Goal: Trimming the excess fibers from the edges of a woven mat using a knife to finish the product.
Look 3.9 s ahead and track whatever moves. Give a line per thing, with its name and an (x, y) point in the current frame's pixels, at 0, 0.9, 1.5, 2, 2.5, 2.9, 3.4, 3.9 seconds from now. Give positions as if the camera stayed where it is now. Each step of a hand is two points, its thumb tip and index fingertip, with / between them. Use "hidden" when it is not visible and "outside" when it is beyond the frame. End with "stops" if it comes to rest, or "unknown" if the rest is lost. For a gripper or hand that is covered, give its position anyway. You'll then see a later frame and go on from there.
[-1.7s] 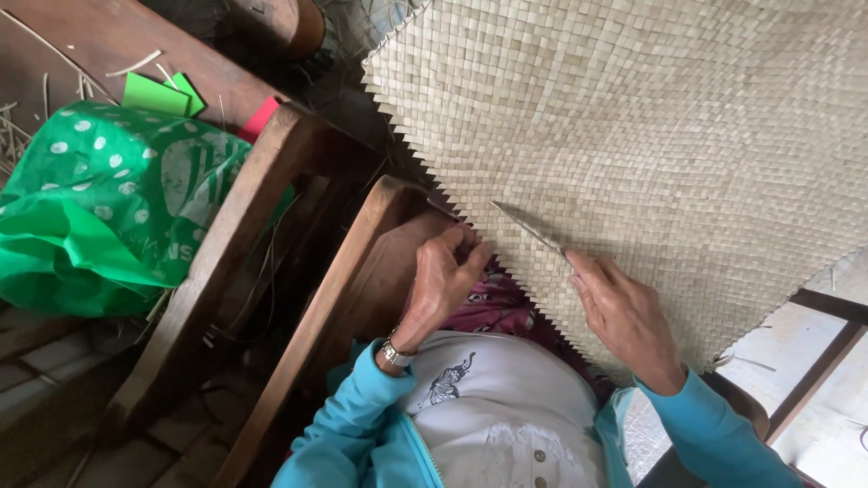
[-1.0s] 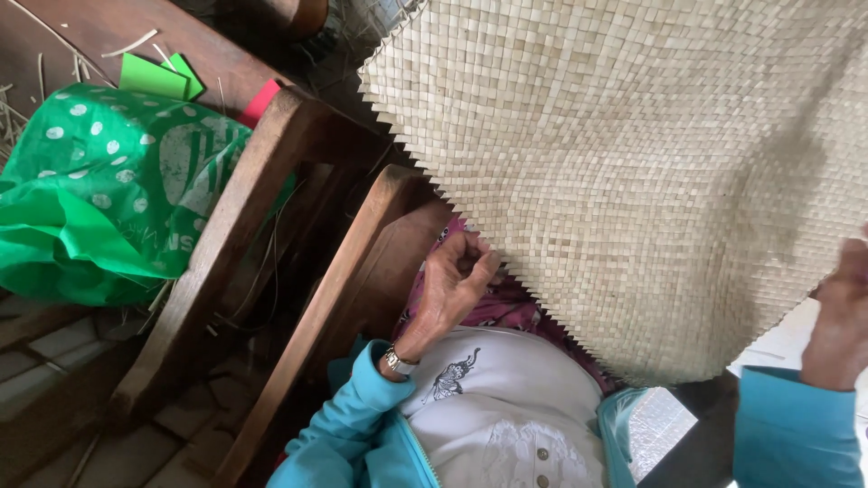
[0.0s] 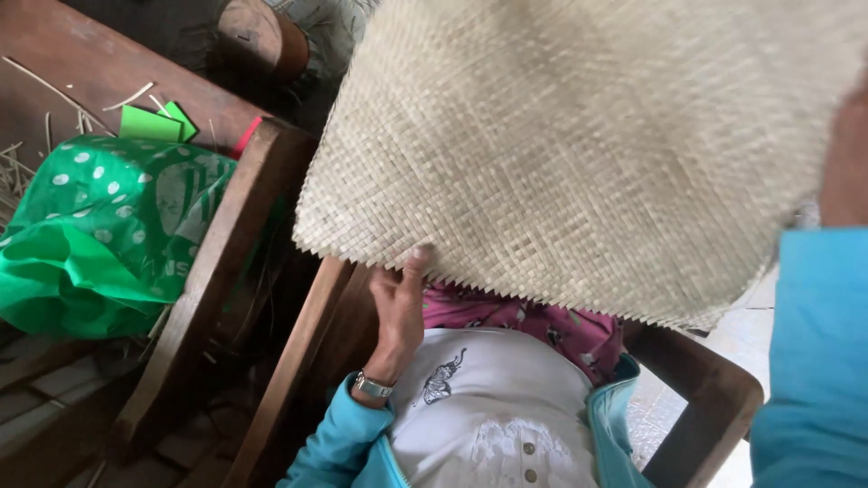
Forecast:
woven straw mat: (576, 136) (522, 128) (531, 140) (531, 140) (531, 140) (540, 168) stops
knife with purple handle: hidden outside (757, 225) (608, 309) (605, 302) (598, 299) (593, 297) (591, 297)
left hand: (424, 255)/(429, 250) (452, 283)/(455, 281) (553, 311)/(553, 288) (563, 305)/(569, 292) (573, 300)/(583, 277) (594, 285)/(592, 281) stops
right hand: (847, 102)/(861, 78) (861, 30)/outside (752, 255)/(741, 216) (614, 345)/(621, 309) (611, 344)/(620, 297) (599, 333)/(606, 296) (593, 337)/(601, 299) (593, 337)/(597, 297)

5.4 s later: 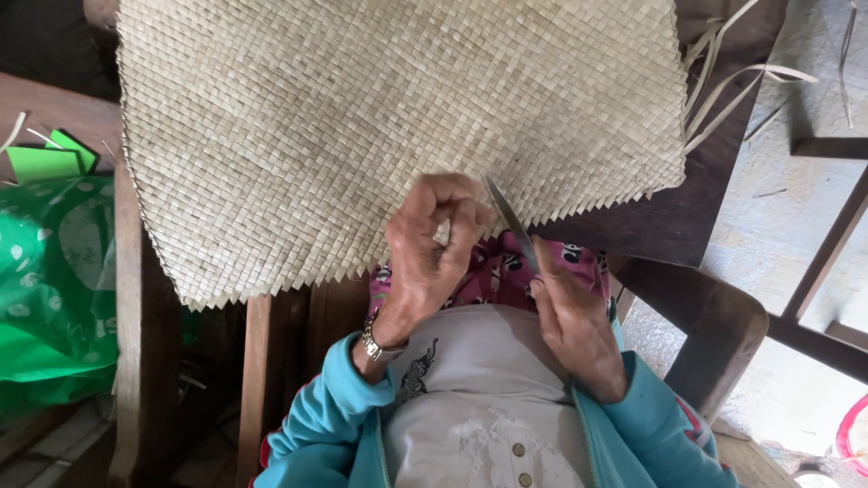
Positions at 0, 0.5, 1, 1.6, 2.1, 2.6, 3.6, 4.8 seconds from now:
woven straw mat: (400, 118) (406, 118) (408, 117) (407, 118) (409, 121) (418, 118) stops
knife with purple handle: (526, 244) (538, 243) (538, 233) (535, 226) (536, 226) (557, 229) (545, 224) (546, 224)
left hand: (464, 205)/(478, 196) (492, 225)/(514, 223) (514, 229)/(521, 227) (521, 225)/(523, 227) (521, 221)/(528, 216) (526, 226)/(528, 225) (533, 215)/(535, 219) (542, 215)/(542, 221)
right hand: (540, 285)/(532, 236) (543, 280)/(545, 237) (541, 272)/(543, 230) (535, 271)/(539, 228) (540, 270)/(542, 225) (558, 270)/(565, 224) (547, 264)/(553, 220) (548, 268)/(552, 223)

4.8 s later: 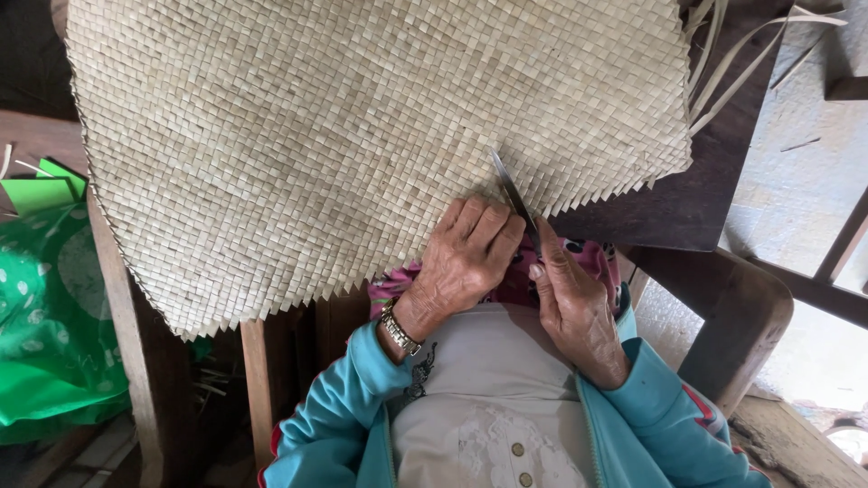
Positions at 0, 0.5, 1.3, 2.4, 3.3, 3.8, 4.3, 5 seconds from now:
woven straw mat: (377, 126) (378, 127) (381, 118) (383, 116) (384, 117) (381, 119) (383, 116) (390, 105)
knife with purple handle: (529, 221) (527, 221) (533, 220) (537, 216) (544, 216) (542, 214) (543, 212) (555, 221)
left hand: (517, 219)/(520, 223) (515, 217)/(520, 217) (532, 218)/(528, 210) (494, 184)/(502, 189) (545, 214)/(536, 216) (535, 210)/(532, 211) (538, 204)/(536, 200) (534, 202)/(540, 202)
right hand: (535, 268)/(534, 220) (530, 269)/(532, 221) (540, 265)/(540, 222) (549, 265)/(548, 217) (555, 261)/(554, 217) (551, 260)/(551, 218) (549, 261)/(552, 217) (557, 259)/(564, 228)

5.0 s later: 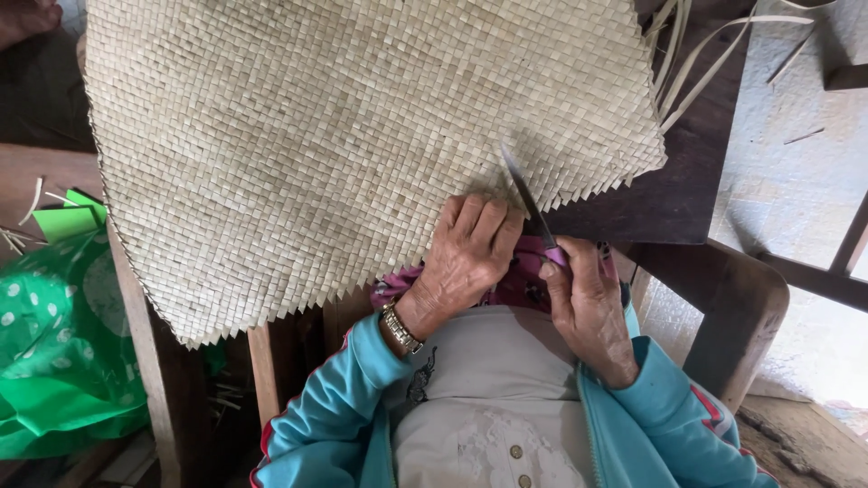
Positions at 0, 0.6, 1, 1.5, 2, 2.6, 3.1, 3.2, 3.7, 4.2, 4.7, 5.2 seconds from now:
woven straw mat: (369, 129) (368, 124) (369, 120) (369, 118) (367, 121) (368, 115) (370, 115) (371, 115) (370, 114) (372, 111) (371, 105) (370, 103)
knife with purple handle: (541, 228) (545, 216) (537, 217) (531, 216) (533, 230) (541, 208) (538, 205) (538, 205) (535, 212) (551, 209) stops
left hand: (512, 212)/(519, 211) (514, 204)/(520, 200) (518, 202)/(522, 202) (518, 208)/(523, 205) (531, 221)/(517, 222) (526, 211)/(526, 206) (529, 205)/(531, 204) (529, 205)/(533, 203) (514, 202)/(521, 198) (537, 202)/(531, 194) (536, 205)/(535, 197) (532, 197)/(536, 195)
right hand: (544, 265)/(550, 234) (550, 258)/(552, 231) (545, 255)/(544, 225) (538, 261)/(539, 220) (546, 270)/(546, 226) (551, 250)/(552, 208) (546, 248)/(548, 207) (544, 250)/(544, 213) (546, 256)/(546, 215) (563, 250)/(564, 207) (558, 247)/(558, 203) (553, 251)/(553, 207)

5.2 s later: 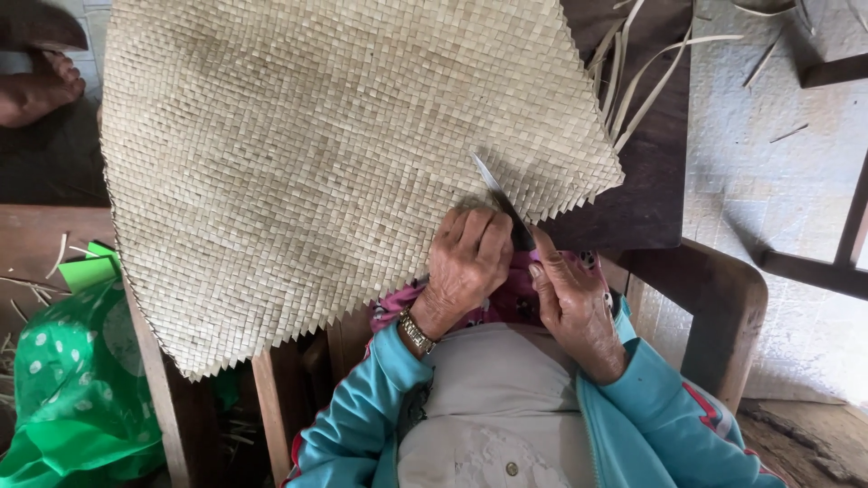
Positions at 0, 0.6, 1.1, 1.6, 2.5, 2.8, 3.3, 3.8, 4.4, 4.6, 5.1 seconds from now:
knife with purple handle: (521, 226) (542, 228) (544, 227) (554, 230) (547, 232) (576, 284) (588, 300) (588, 291) (587, 246) (562, 226) (545, 223)
left hand: (504, 219)/(507, 216) (524, 228)/(519, 215) (517, 217)/(518, 216) (513, 217)/(520, 216) (504, 212)/(517, 215) (499, 209)/(510, 211) (494, 233)/(513, 210) (515, 215)/(513, 213) (530, 211)/(522, 211) (522, 206)/(524, 207) (523, 206)/(523, 209)
right hand: (532, 268)/(527, 226) (552, 267)/(550, 227) (556, 264)/(554, 226) (562, 268)/(559, 229) (560, 270)/(558, 240) (589, 315)/(583, 288) (612, 330)/(595, 310) (606, 320)/(591, 301) (594, 283)/(595, 250) (572, 256)/(575, 228) (555, 256)/(549, 221)

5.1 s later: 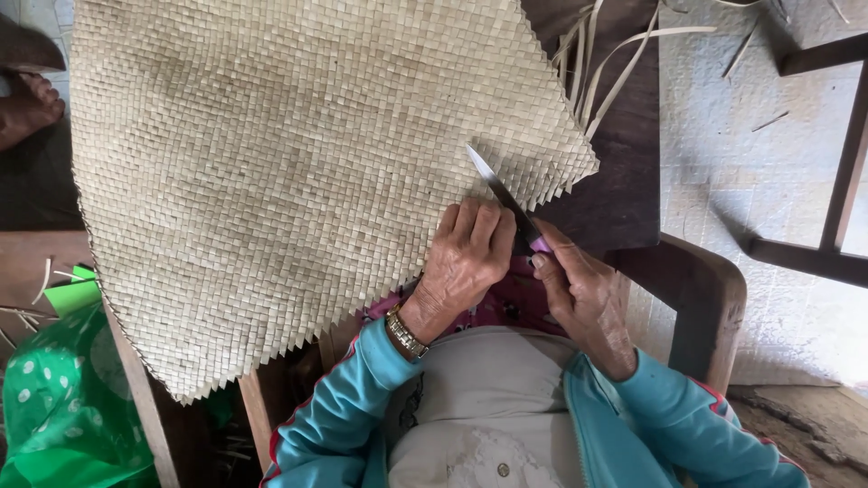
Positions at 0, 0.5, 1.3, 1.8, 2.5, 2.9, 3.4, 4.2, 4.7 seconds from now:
knife with purple handle: (525, 225) (518, 220) (520, 231) (522, 236) (513, 225) (511, 227) (544, 221) (539, 225) (533, 225)
left hand: (501, 209)/(502, 212) (500, 205)/(503, 208) (483, 207)/(484, 209) (484, 222)/(496, 219) (496, 213)/(497, 221) (498, 218)/(500, 220) (511, 220)/(508, 200) (511, 200)/(511, 204) (510, 207)/(515, 211)
right hand: (536, 257)/(529, 223) (527, 257)/(523, 217) (538, 267)/(533, 227) (536, 270)/(531, 231) (528, 261)/(523, 221) (524, 268)/(520, 225) (553, 261)/(551, 217) (546, 260)/(544, 221) (544, 262)/(541, 225)

